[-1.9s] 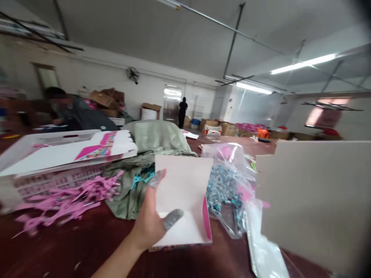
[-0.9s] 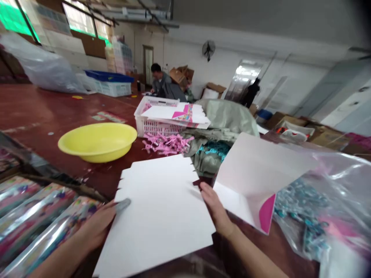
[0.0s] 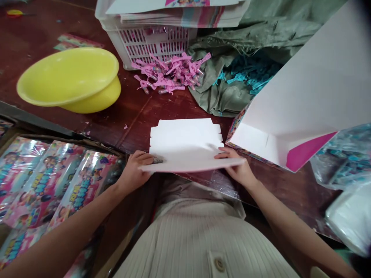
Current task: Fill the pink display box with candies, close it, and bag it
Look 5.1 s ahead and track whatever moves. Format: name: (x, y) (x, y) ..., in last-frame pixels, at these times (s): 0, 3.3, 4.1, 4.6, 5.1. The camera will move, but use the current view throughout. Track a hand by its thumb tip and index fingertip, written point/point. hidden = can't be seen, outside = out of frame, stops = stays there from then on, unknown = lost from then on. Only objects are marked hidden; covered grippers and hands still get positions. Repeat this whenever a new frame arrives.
pink and white cardboard insert: (187, 148) outside (224, 112) (229, 154) (215, 139)
left hand: (156, 165)/(158, 165) outside unknown
right hand: (219, 161)/(218, 151) (335, 227)/(300, 218) (286, 152)/(261, 144) (275, 120)/(243, 124) (250, 123)/(226, 126)

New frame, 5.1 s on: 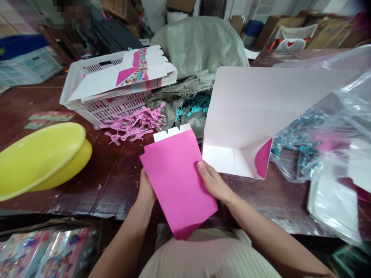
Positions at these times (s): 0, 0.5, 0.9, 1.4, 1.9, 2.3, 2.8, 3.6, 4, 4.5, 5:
pink and white cardboard insert: (179, 181) (184, 179) (183, 178) (187, 179) (201, 183) (201, 184) (209, 190) (224, 199) (228, 200) (230, 199) (232, 199)
left hand: (159, 162)/(159, 166) (171, 166)/(164, 158) (171, 165)/(164, 157) (172, 165)/(168, 159) (184, 159)/(182, 153) (188, 159)/(187, 146) (193, 160)/(196, 155) (219, 159)/(224, 174) (221, 159)/(226, 175) (232, 175)/(229, 175) (238, 177)/(234, 177)
right hand: (198, 162)/(187, 164) (204, 163)/(186, 168) (197, 169)/(190, 172) (205, 177)/(205, 180) (215, 154)/(211, 151) (216, 154)/(210, 147) (225, 158)/(222, 159) (229, 159)/(221, 164) (229, 152)/(228, 165) (225, 165)/(224, 164) (227, 161)/(224, 169)

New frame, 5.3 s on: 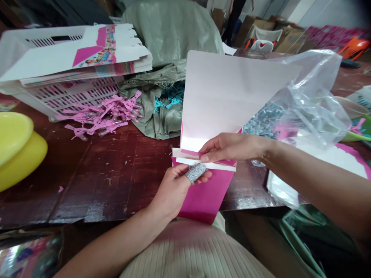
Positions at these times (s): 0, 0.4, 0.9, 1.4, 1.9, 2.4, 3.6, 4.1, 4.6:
pink and white cardboard insert: (203, 187) (203, 187) (204, 157) (188, 158) (195, 188) (195, 183) (207, 192) (210, 193) (206, 192)
left hand: (206, 168)/(207, 167) (207, 169)/(208, 170) (165, 161)/(159, 153) (150, 145)/(142, 138) (183, 152)/(180, 143) (181, 153)/(180, 147) (199, 163)/(203, 164) (206, 171)/(208, 171) (203, 172)/(206, 171)
right hand: (201, 160)/(199, 165) (200, 159)/(198, 163) (227, 140)/(216, 136) (226, 173)/(222, 165) (202, 148)/(200, 151) (208, 152)/(204, 148) (207, 158)/(203, 163) (210, 159)/(204, 164) (205, 164)/(203, 166)

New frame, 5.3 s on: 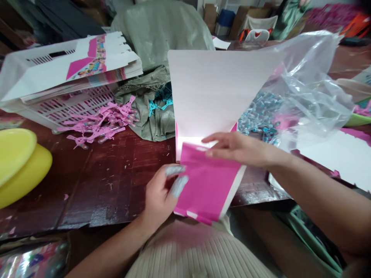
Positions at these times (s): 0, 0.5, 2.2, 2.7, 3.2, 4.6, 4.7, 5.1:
pink display box with white lid: (209, 110) (209, 110) (209, 110) (209, 110) (209, 110) (183, 146) (182, 140) (181, 140)
pink and white cardboard insert: (206, 183) (203, 130) hidden (191, 164) (195, 167) (195, 174) (196, 171) (194, 169)
left hand: (179, 179)/(178, 170) (170, 141)/(159, 133) unknown
right hand: (208, 154)/(201, 146) (257, 136)/(245, 131) unknown

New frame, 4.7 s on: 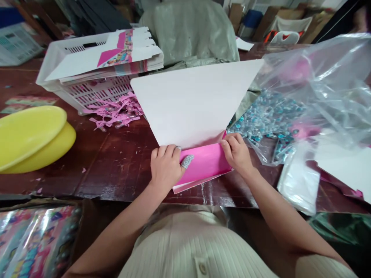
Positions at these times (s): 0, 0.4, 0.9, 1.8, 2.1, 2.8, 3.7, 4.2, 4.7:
pink display box with white lid: (194, 131) (193, 132) (198, 135) (202, 130) (201, 132) (202, 131) (212, 116) (220, 121) (194, 108)
pink and white cardboard insert: (203, 164) (201, 163) (197, 165) (198, 167) (200, 168) (202, 168) (206, 152) (211, 149) (202, 143)
left hand: (190, 157)/(182, 148) (195, 159)/(183, 145) (164, 148)/(157, 137) (171, 136)/(173, 141) (171, 138)/(173, 142) (196, 154)/(189, 149) (208, 163)/(205, 147) (167, 137)/(163, 124) (107, 116)/(104, 113)
right hand: (223, 143)/(220, 142) (208, 155)/(209, 141) (202, 158)/(196, 145) (193, 151)/(196, 151) (198, 155)/(196, 149) (213, 149)/(211, 145) (213, 145)/(216, 138) (211, 146)/(210, 136) (183, 137)/(179, 126)

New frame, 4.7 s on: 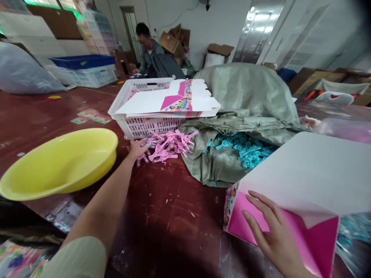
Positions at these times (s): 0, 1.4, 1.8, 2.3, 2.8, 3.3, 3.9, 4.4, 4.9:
pink display box with white lid: (293, 201) (319, 215) (319, 215) (319, 215) (323, 193) (303, 184) (316, 200) (316, 200) (313, 190)
pink and white cardboard insert: (272, 232) (281, 233) stops
pink toy candy: hidden (197, 236) (228, 250) (260, 267) (287, 207) (253, 191) (263, 203) stops
pink toy candy: hidden (199, 187) (199, 187) (199, 187) (199, 187) (199, 187) (199, 187) (264, 231) (251, 198)
left hand: (152, 146)/(149, 142) (183, 226)/(186, 215) (205, 247)/(205, 243) (240, 261)/(244, 265) (252, 242)/(235, 201) (248, 236)/(235, 204) (200, 202)/(197, 191) (247, 244)/(253, 249) (255, 240)/(242, 206)
right hand: (247, 215)/(245, 198) (202, 249)/(207, 227) (241, 265)/(238, 225) (269, 252)/(259, 240) (276, 214)/(271, 206) (250, 192)/(251, 187) (253, 211)/(255, 193) (292, 266)/(267, 234) (254, 207)/(256, 205)

